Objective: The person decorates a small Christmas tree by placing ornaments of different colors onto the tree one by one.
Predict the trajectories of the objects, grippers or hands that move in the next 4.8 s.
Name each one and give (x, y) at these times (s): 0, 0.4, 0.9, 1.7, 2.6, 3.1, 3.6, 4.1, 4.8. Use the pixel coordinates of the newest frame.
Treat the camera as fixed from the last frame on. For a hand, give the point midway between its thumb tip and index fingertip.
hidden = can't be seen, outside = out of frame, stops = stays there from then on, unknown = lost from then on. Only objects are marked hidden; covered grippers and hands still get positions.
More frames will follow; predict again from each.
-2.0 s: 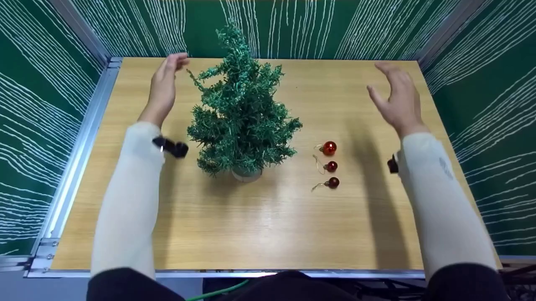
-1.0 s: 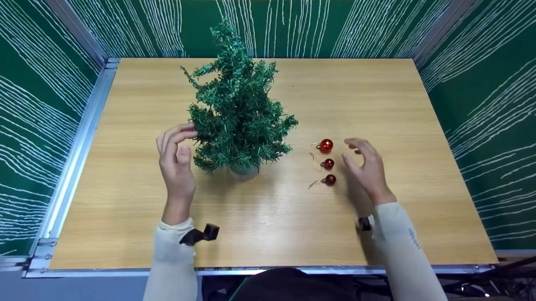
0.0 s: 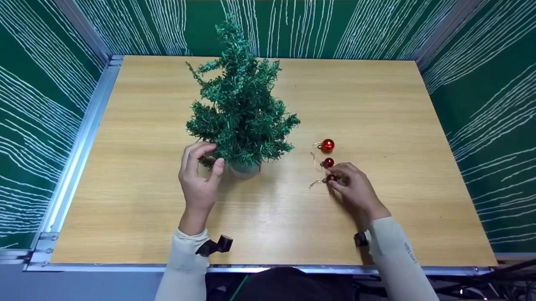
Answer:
small dark red ball ornament: (331, 179) (330, 180) (331, 180) (331, 177) (326, 176) (319, 176) (316, 177) (310, 179) (304, 179)
left hand: (229, 150) (233, 150) (233, 149) (235, 150) (241, 153) (244, 156) (248, 158) (253, 160) (256, 162)
right hand: (339, 174) (337, 178) (337, 179) (337, 177) (332, 175) (326, 175) (322, 175) (317, 177) (309, 178)

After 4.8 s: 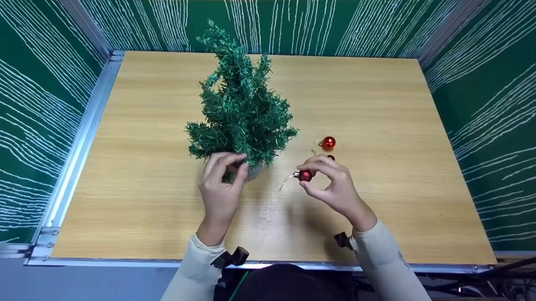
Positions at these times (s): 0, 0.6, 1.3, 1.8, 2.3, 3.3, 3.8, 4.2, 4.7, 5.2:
small dark red ball ornament: (305, 176) (301, 175) (295, 177) (293, 178) (293, 180) (286, 186) (284, 187) (284, 192) hidden hidden
left hand: (257, 157) (253, 158) (248, 164) (275, 183) (289, 181) (288, 179) (293, 179) (293, 181) (295, 182) (298, 184)
right hand: (310, 174) (306, 173) (300, 176) (299, 177) (299, 178) (294, 185) (292, 186) (290, 188) (295, 184) (296, 186)

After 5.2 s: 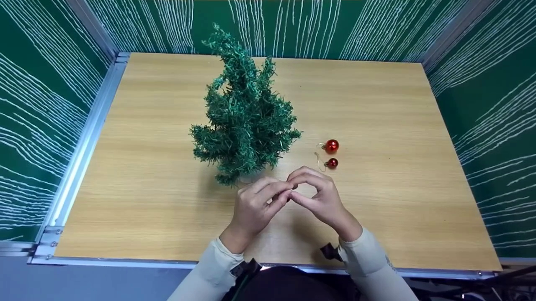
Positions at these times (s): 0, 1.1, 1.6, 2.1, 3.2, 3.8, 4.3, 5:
small dark red ball ornament: hidden (279, 196) (266, 189) (254, 182) (242, 179) stops
left hand: (301, 187) (288, 183) (274, 177) (263, 168) (248, 153) (249, 158) (250, 160) (233, 167)
right hand: (298, 188) (293, 183) (281, 178) (272, 169) (261, 152) (265, 160) (285, 162) (315, 157)

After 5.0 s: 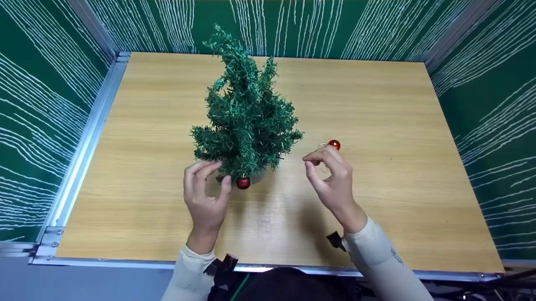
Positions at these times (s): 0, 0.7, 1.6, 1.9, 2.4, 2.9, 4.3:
left hand: (234, 168) (238, 173) (227, 165) (223, 163) (220, 160) (219, 156) (212, 154)
right hand: (316, 159) (327, 162) (334, 162) (345, 154) (356, 146) (351, 141) (344, 141)

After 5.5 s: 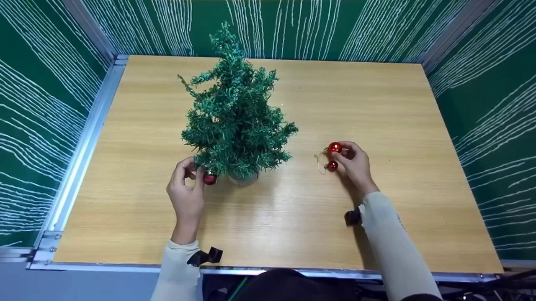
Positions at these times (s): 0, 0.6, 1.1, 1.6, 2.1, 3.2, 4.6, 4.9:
larger shiny red ball ornament: (334, 149) (337, 148) (341, 145) (345, 145) (351, 144) (345, 164) (324, 173) (322, 172)
right hand: (346, 147) (349, 146) (352, 143) (355, 143) (362, 142) (356, 162) (335, 171) (333, 171)

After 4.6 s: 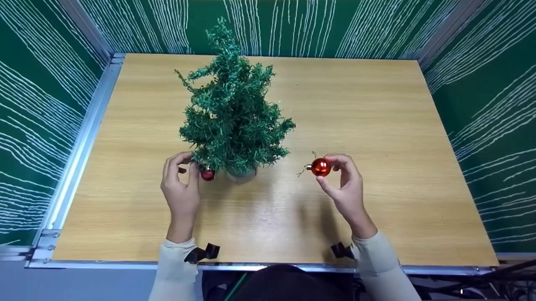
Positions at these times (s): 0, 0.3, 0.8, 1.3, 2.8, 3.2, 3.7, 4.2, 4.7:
larger shiny red ball ornament: (321, 167) (319, 166) (312, 167) (311, 169) (306, 180) (306, 181) (296, 187) (289, 196) (291, 192)
left hand: (204, 156) (201, 158) (228, 166) (288, 182) (298, 178) (296, 176) (299, 175) stops
right hand: (333, 166) (331, 166) (324, 166) (323, 168) (318, 178) (317, 178) (306, 187) (295, 194) (299, 183)

